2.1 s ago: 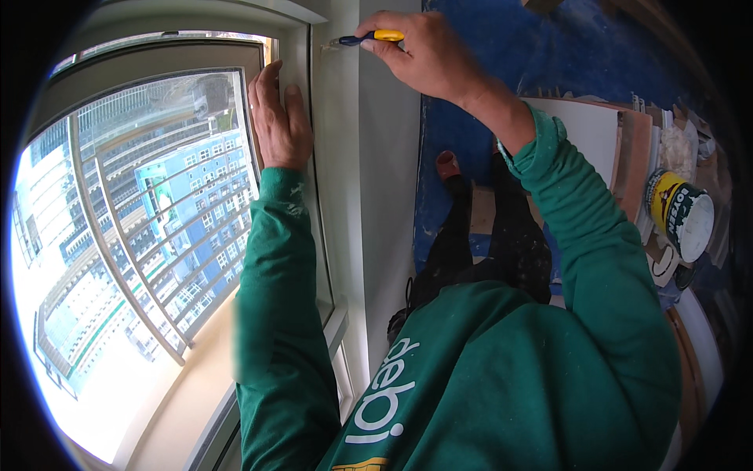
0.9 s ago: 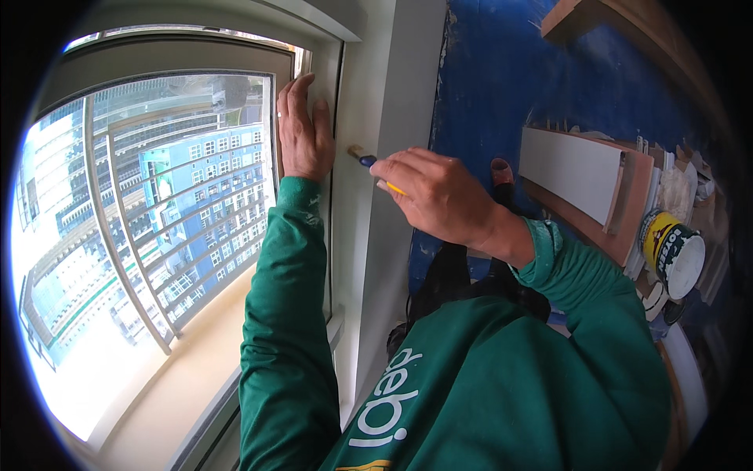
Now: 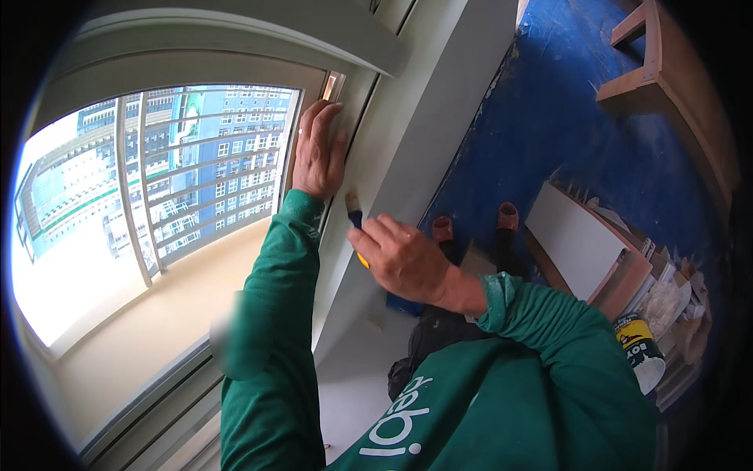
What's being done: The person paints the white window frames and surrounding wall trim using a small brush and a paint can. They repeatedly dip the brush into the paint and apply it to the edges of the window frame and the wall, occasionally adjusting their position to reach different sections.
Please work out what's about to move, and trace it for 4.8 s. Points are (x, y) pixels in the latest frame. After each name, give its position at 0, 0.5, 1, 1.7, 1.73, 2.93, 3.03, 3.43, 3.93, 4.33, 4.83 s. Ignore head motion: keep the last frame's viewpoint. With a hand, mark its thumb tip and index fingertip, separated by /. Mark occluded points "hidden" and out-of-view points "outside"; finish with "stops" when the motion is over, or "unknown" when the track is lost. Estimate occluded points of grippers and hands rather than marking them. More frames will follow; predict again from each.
small paintbrush with yellow and blue handle: (358, 226) (464, 278) (457, 366) (534, 455) (534, 453) (645, 382) (638, 393) (609, 419) (623, 396) (609, 407) (451, 300)
left hand: (340, 133)/(338, 105) (340, 125)/(338, 101) (308, 214)/(307, 198) (302, 184)/(302, 164) (301, 184)/(301, 164) (365, 289)/(361, 276) (337, 293)/(330, 282) (295, 273)/(285, 258) (299, 244)/(299, 229) (301, 221)/(310, 203) (301, 203)/(308, 182)
right hand: (367, 247)/(359, 232) (464, 290)/(470, 277) (457, 370)/(465, 366) (527, 457)/(533, 455) (530, 457)/(536, 454) (643, 386)/(648, 381) (635, 400)/(641, 394) (601, 430)/(607, 425) (621, 413)/(623, 403) (607, 414)/(607, 407) (470, 310)/(467, 298)

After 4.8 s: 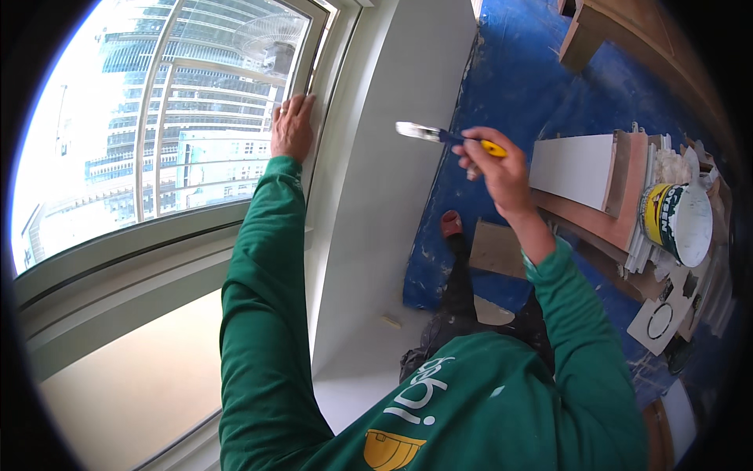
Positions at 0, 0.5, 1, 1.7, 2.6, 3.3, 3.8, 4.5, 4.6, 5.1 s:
small paintbrush with yellow and blue handle: (452, 139) (364, 109) (345, 173) (352, 134) (377, 66) (370, 60) (377, 52) (332, 201) (338, 181) (333, 200)
right hand: (474, 143)/(467, 136) (370, 117)/(367, 107) (356, 174)/(345, 165) (354, 138)/(352, 133) (377, 68)/(376, 63) (372, 71)/(370, 63) (376, 57)/(376, 51) (337, 208)/(336, 198) (338, 188)/(340, 179) (342, 210)/(339, 203)

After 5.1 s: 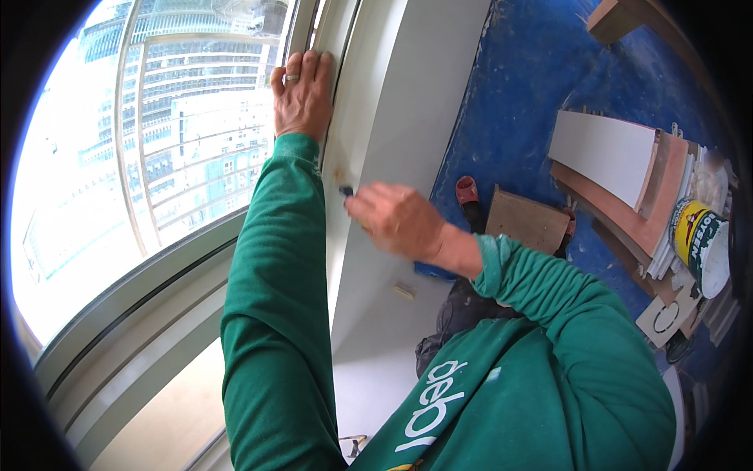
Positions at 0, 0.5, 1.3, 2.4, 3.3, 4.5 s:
small paintbrush with yellow and blue handle: (349, 195) (398, 36) (699, 242) (727, 287) (715, 294) (366, 212)
left hand: (315, 82)/(328, 55) (320, 84)/(328, 57) (351, 75)/(359, 46) (442, 304)/(441, 296) (359, 303)/(357, 297) (323, 263)/(313, 243)
right hand: (361, 208)/(357, 199) (398, 42)/(400, 38) (698, 268)/(702, 258) (729, 296)/(730, 287) (718, 310)/(717, 300) (371, 213)/(373, 206)

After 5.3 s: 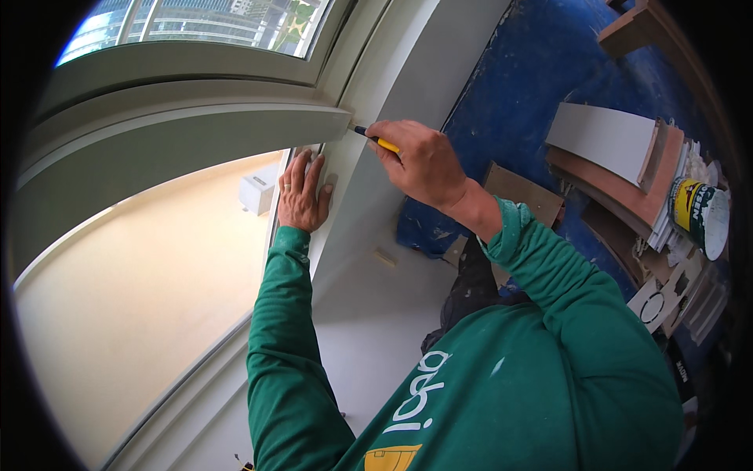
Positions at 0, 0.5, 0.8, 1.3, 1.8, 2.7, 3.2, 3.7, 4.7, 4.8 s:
small paintbrush with yellow and blue handle: (372, 137) (405, 77) (413, 58) (396, 92) (432, 23) (410, 69) (447, 0) (452, 5) (402, 116) (404, 100)
right hand: (378, 136)/(375, 124) (408, 77)/(409, 70) (417, 62)/(418, 58) (402, 90)/(400, 76) (434, 32)/(435, 24) (418, 73)/(415, 59) (452, 10)/(452, 0) (451, 10)/(454, 6) (409, 133)/(405, 116) (412, 121)/(407, 105)

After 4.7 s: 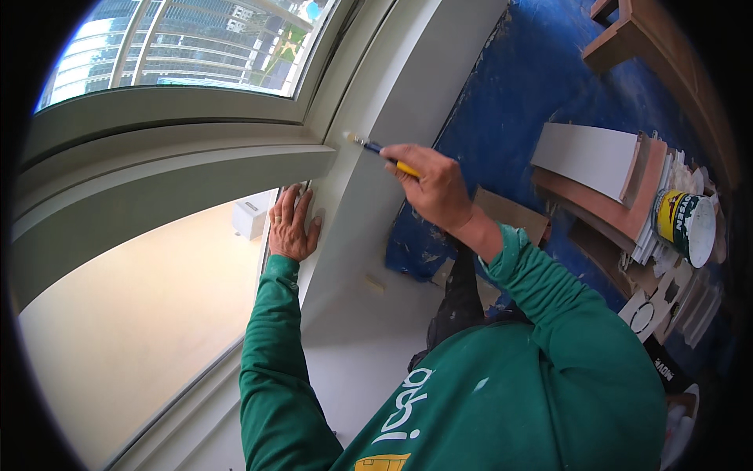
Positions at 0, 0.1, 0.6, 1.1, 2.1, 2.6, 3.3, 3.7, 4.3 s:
small paintbrush with yellow and blue handle: (382, 153) (385, 138) (343, 217) (344, 211) (717, 267) (692, 238) (719, 283) (707, 302) (726, 253)
left hand: (316, 221)/(308, 191) (316, 219)/(306, 188) (315, 220)/(303, 189) (314, 220)/(304, 188) (393, 229)/(381, 219) (432, 311)/(425, 303) (451, 301)/(447, 292) (436, 309)/(432, 299) (450, 309)/(438, 302)
right hand: (389, 169)/(385, 153) (392, 158)/(387, 143) (353, 222)/(348, 208) (357, 224)/(351, 211) (715, 277)/(720, 271) (694, 241)/(694, 235) (723, 288)/(721, 284) (706, 313)/(710, 304) (731, 280)/(729, 265)

